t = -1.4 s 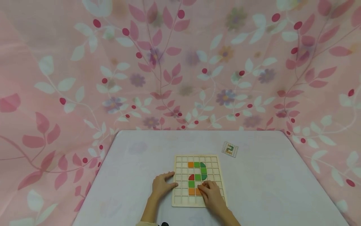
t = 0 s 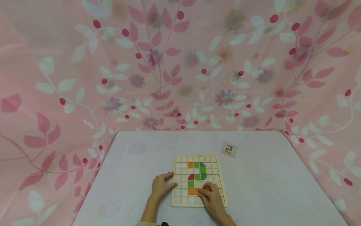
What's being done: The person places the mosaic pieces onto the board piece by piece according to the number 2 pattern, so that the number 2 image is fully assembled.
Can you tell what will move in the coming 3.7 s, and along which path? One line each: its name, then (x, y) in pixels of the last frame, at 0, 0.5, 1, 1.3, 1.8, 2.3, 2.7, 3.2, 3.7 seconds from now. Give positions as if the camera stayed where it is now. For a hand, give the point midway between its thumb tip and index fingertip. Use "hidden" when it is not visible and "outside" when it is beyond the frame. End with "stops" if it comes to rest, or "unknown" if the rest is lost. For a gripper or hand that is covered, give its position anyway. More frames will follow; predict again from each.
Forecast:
right hand: (197, 194) (196, 194) (194, 193) (194, 193) (190, 193) (189, 191) (188, 193) (191, 196) (200, 197)

